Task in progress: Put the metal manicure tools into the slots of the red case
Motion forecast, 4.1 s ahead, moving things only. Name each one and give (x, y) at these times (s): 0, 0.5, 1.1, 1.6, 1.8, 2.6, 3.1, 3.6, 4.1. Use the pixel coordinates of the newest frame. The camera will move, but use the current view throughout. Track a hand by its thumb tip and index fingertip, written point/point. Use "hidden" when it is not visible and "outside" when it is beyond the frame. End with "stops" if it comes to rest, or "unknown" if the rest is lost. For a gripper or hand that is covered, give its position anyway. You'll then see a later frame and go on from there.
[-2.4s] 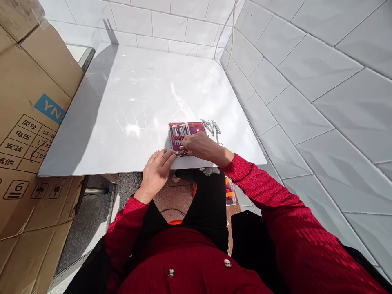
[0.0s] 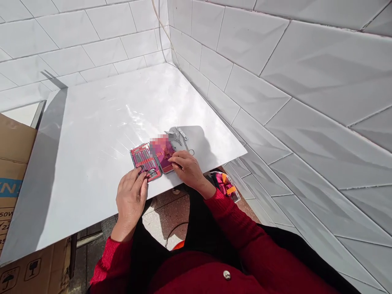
left hand: (144, 181)/(147, 173) (151, 201)/(159, 190) (132, 153)/(133, 154) (129, 153)/(135, 156) (127, 153)/(133, 156) (123, 155)/(129, 156) stops
right hand: (173, 163)/(166, 164) (174, 163)/(167, 164) (174, 164)/(167, 164) (176, 158)/(168, 157) (172, 158)/(166, 158) (172, 131)/(171, 133) (173, 136)/(173, 137) (176, 133)/(174, 133) (173, 135)/(177, 141)

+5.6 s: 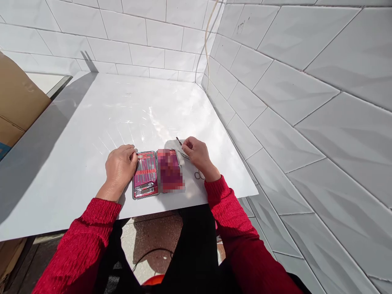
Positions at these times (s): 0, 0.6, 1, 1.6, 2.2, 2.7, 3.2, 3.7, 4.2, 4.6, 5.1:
slim silver manicure tool: (180, 143) (170, 158) (167, 160) (168, 163) (169, 161) (175, 161) (175, 163) (174, 164) stops
right hand: (183, 147)/(184, 150) (167, 156)/(166, 146) (164, 156)/(164, 148) (164, 157)/(166, 150) (164, 156)/(164, 151) (170, 154)/(170, 151) unknown

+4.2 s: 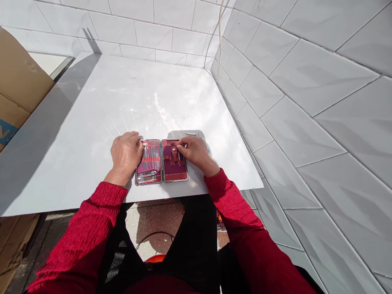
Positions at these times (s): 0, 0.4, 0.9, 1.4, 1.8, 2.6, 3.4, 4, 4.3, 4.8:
silver tweezers: hidden hidden hidden (198, 140) (198, 140) (195, 137) (185, 144) (196, 137) (196, 138) (198, 141)
right hand: (177, 146)/(176, 150) (177, 147)/(174, 152) (175, 149)/(177, 153) (205, 131)/(201, 134) (205, 137)/(202, 139) (193, 136)/(196, 143) (182, 140)/(187, 143) (196, 135)/(195, 137) (198, 138)/(195, 139) (209, 135)/(204, 136)

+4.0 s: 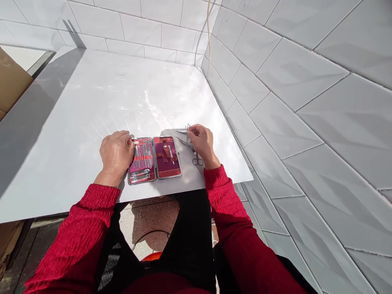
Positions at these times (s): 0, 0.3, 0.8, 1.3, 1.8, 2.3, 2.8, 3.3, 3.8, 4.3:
silver tweezers: (187, 134) (188, 136) (190, 138) (190, 138) (190, 138) hidden hidden hidden (179, 128) (173, 144)
right hand: (188, 132)/(187, 134) (190, 135)/(187, 136) (200, 132)/(196, 133) (201, 136)/(196, 136) (197, 146)/(200, 146) (190, 144)/(188, 146) (191, 139)/(191, 148) (189, 142)/(188, 146) (184, 136)/(182, 134) (170, 147)/(166, 135)

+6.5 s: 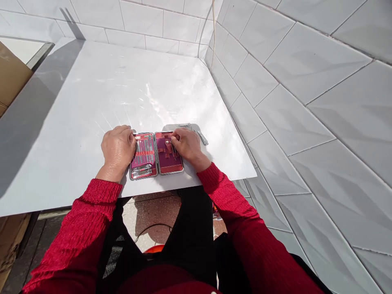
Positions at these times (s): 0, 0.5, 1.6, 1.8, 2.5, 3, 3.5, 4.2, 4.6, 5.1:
thin steel manicure pick: hidden hidden (191, 134) (191, 134) (186, 128) (174, 143) (175, 144) stops
right hand: (172, 137)/(173, 142) (171, 135)/(171, 140) (195, 132)/(195, 137) (192, 130)/(193, 135) (188, 129)/(187, 132) (168, 135)/(172, 137) unknown

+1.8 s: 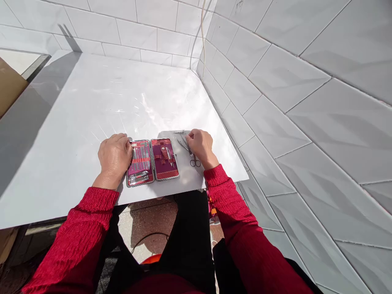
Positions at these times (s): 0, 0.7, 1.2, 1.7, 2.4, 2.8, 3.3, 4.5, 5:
thin steel manicure pick: (186, 140) (181, 135) (170, 149) (171, 150) stops
silver nail clipper: (179, 132) (179, 132) (179, 132) (179, 132) (179, 132) (179, 132) (178, 130) (166, 152) (166, 159)
left hand: (126, 143)/(131, 148) (126, 143)/(132, 147) (126, 144)/(132, 148) (127, 144)/(133, 146) (127, 143)/(132, 147) (126, 143)/(133, 146) (126, 143)/(132, 147) (141, 143)/(146, 143) (161, 158)/(162, 161)
right hand: (186, 136)/(188, 142) (183, 136)/(182, 138) (164, 142)/(168, 144) unknown

